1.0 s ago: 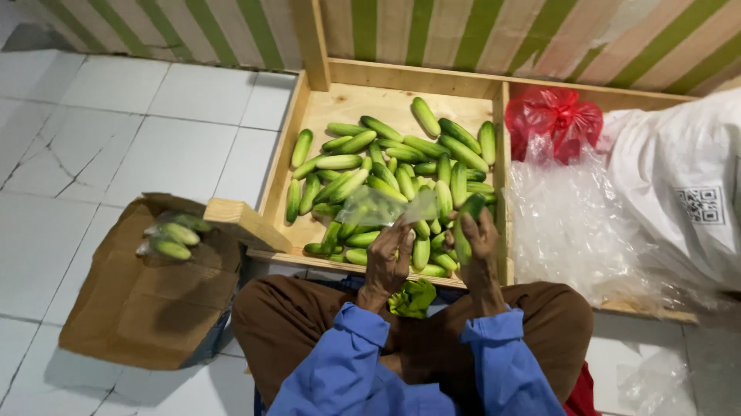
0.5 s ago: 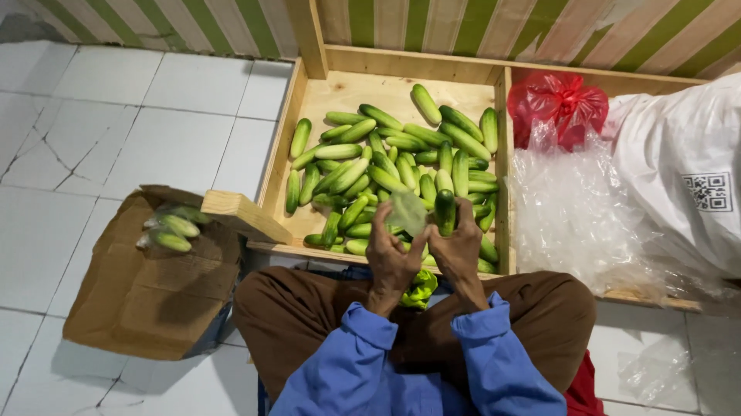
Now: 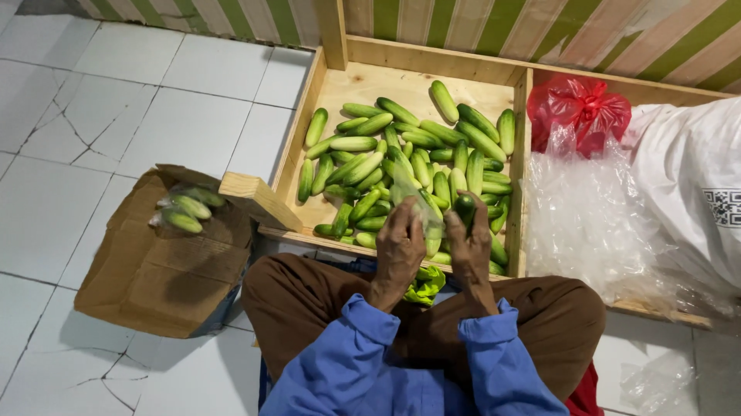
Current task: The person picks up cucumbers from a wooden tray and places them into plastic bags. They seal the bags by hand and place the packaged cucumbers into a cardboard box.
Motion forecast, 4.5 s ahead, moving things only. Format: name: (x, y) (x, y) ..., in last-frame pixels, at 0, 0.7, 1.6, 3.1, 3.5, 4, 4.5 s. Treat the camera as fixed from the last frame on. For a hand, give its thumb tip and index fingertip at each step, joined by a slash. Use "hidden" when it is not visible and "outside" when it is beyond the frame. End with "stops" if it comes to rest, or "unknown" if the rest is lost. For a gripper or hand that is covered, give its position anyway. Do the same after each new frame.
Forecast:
clear plastic bag: (412, 201) (431, 213) (443, 221) (431, 228) (432, 227) (428, 227) (426, 226)
green cucumber: (464, 211) (465, 215) (445, 226) (424, 244) (419, 240) stops
left hand: (417, 215)/(417, 203) (431, 204)/(431, 205) (436, 200)/(439, 197) (423, 211)/(418, 210) (427, 208)/(429, 207) (422, 209)/(421, 211) (421, 206)/(422, 211)
right hand: (446, 216)/(461, 192) (467, 225)/(484, 201) (444, 235)/(443, 221) (449, 209)/(448, 202) (488, 197)/(483, 191) (454, 208)/(454, 203) (447, 221)/(459, 191)

